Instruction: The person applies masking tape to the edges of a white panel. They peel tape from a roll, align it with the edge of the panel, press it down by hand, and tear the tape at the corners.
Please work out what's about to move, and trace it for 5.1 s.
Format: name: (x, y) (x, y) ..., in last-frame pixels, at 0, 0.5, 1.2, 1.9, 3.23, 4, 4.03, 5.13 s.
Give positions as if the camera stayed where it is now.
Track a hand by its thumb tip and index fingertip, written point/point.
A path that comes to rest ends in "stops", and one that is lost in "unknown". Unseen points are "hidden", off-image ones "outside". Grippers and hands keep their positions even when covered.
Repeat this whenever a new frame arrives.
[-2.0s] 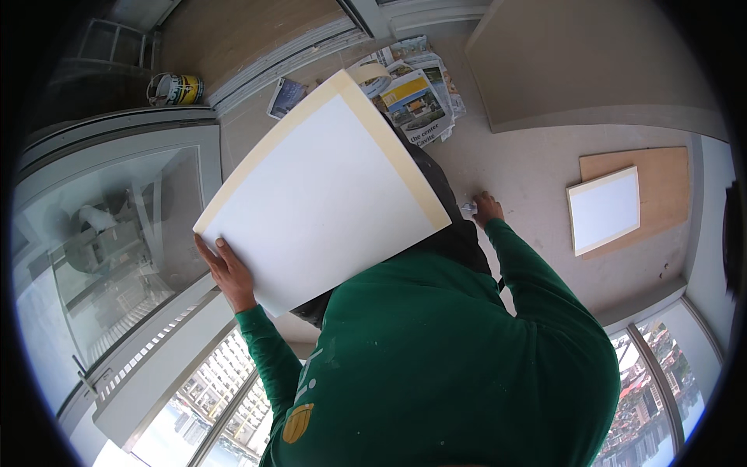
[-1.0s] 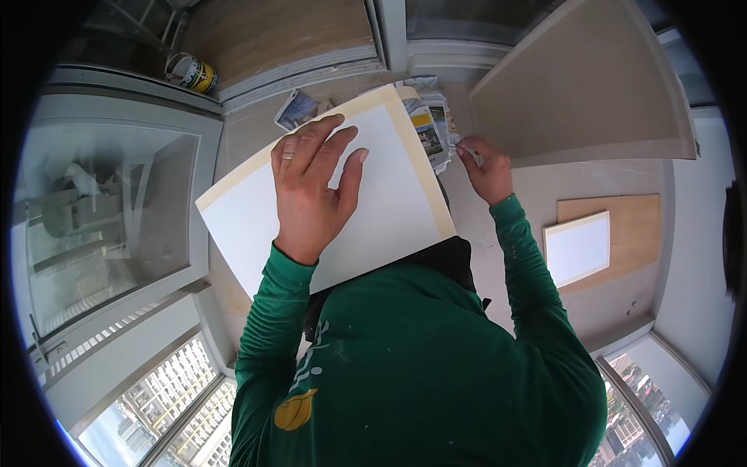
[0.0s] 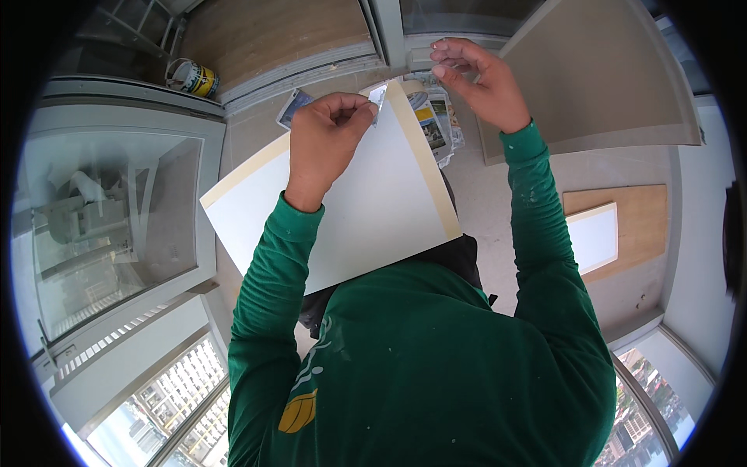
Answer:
masking tape roll: (414, 92) (425, 92) (438, 96) (441, 92) (430, 71) (428, 71) (430, 70) (423, 69)
metal utility blade: (377, 99) (385, 87) (380, 114) (379, 100) (377, 97) stops
left hand: (374, 111)/(370, 109) (385, 100)/(378, 100) (373, 104)/(367, 120) (378, 97)/(370, 111) stops
right hand: (434, 76)/(431, 49) (417, 82)/(409, 83) (413, 103)/(412, 102) (417, 99)/(415, 99) (428, 81)/(429, 76) (428, 82)/(436, 78) (428, 82)/(436, 77) (427, 94)/(429, 86)

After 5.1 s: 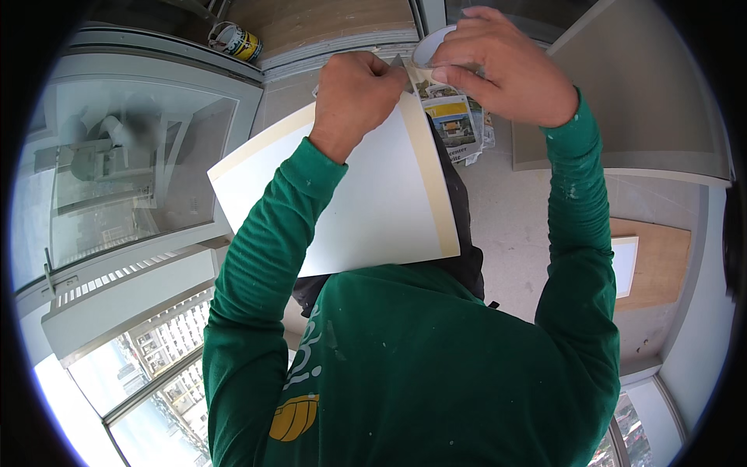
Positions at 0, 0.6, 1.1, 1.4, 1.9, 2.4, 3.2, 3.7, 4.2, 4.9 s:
white panel with taped edges: (354, 189) (354, 189) (354, 189) (347, 175) stops
masking tape roll: (441, 49) (477, 170) hidden hidden hidden hidden hidden hidden hidden hidden
metal utility blade: (402, 72) (359, 71) (275, 81) (279, 80) (299, 78) (304, 73) (293, 77) (335, 126) (309, 146) (309, 146)
left hand: (395, 76)/(386, 85) (350, 66)/(349, 81) (271, 82)/(280, 89) (275, 83)/(285, 86) (289, 81)/(299, 87) (294, 79)/(305, 85) (292, 79)/(301, 87) (331, 137)/(326, 137) (193, 191)/(200, 181) (80, 398)/(85, 337)
right hand: (442, 74)/(448, 68) (477, 173)/(481, 168) (454, 75)/(456, 69) (418, 61)/(424, 50) (425, 70)/(431, 47) (374, 21)/outside unknown

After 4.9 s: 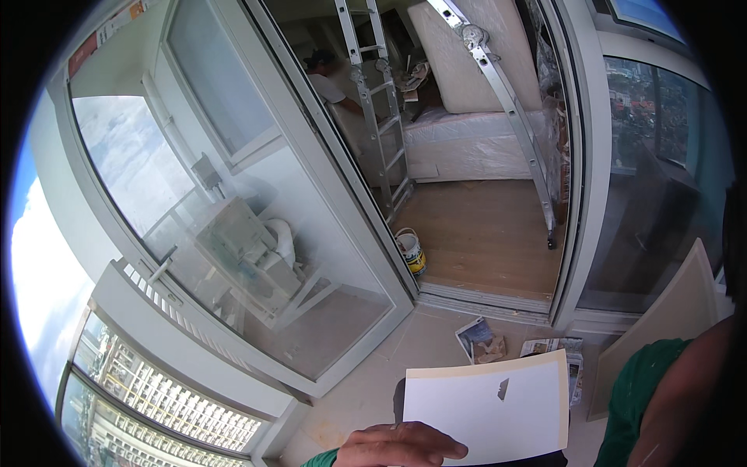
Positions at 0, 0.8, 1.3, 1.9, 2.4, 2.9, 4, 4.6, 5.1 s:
left hand: outside/(441, 457) outside/(391, 406) unknown
right hand: (536, 430)/(517, 389) (602, 461)/(644, 355) unknown

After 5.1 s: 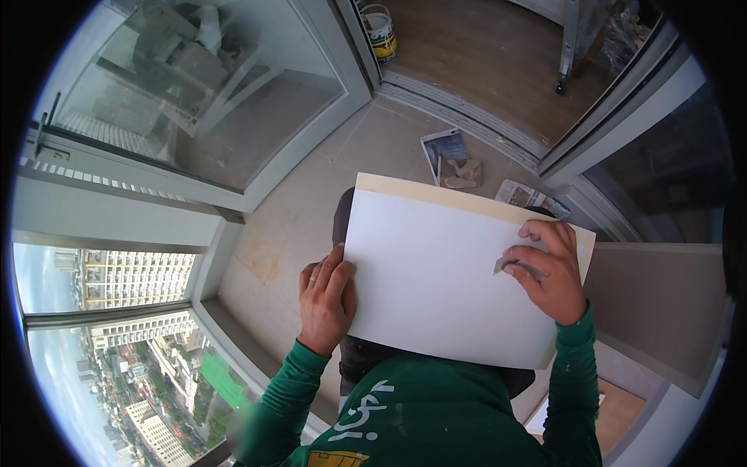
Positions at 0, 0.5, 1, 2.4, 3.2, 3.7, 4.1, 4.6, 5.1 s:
masking tape roll: hidden hidden (522, 330) (584, 283) (333, 362) (303, 360) (284, 338) (275, 343) (289, 376)
left hand: (346, 274)/(349, 267) (357, 189)/(340, 185) (333, 165)/(331, 170) (365, 255)/(370, 244) (393, 354)/(397, 347) (390, 350)/(394, 338) (373, 336)/(360, 300) (352, 339)/(338, 325) (347, 381)/(341, 369)
right hand: (512, 272)/(515, 258) (585, 259)/(589, 251) (576, 288)/(577, 284) (536, 310)/(540, 295) (418, 327)/(412, 288) (398, 307)/(403, 298) (385, 265)/(392, 261) (384, 213)/(395, 212) (394, 178)/(402, 177)

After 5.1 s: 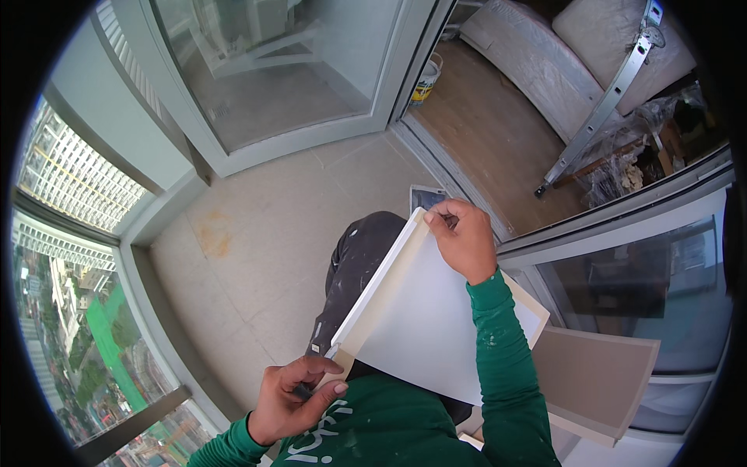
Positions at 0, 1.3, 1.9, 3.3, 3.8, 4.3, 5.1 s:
masking tape roll: (333, 371) (340, 362) (345, 364) (346, 363) (347, 363) (348, 363) (340, 368)
left hand: (340, 387)/(334, 374) (347, 382)/(345, 367) (352, 387)/(350, 369) (355, 383)/(352, 368) (354, 385)/(352, 369) (353, 384)/(351, 368) (349, 370)/(353, 365)

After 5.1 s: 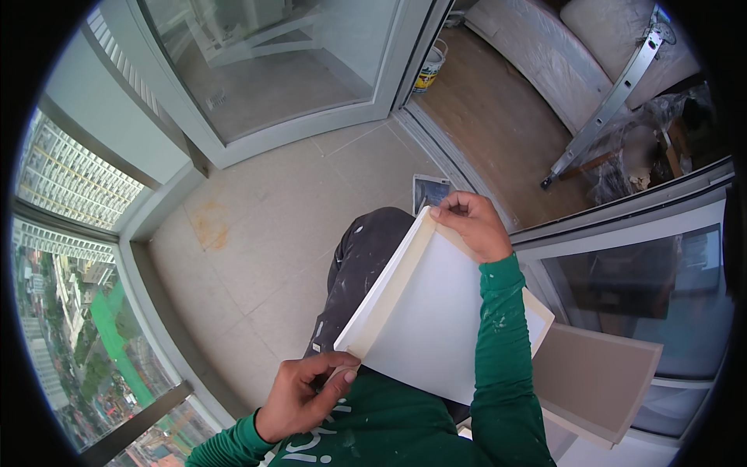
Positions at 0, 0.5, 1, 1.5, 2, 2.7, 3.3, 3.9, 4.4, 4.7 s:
right hand: (432, 212)/(438, 215) (431, 211)/(440, 213) (436, 211)/(443, 214) (438, 214)/(448, 215) (440, 213)/(451, 216) (449, 216)/(458, 195) (448, 220)/(457, 198) (468, 220)/(481, 195) (449, 228)/(453, 207) (446, 231)/(444, 220)

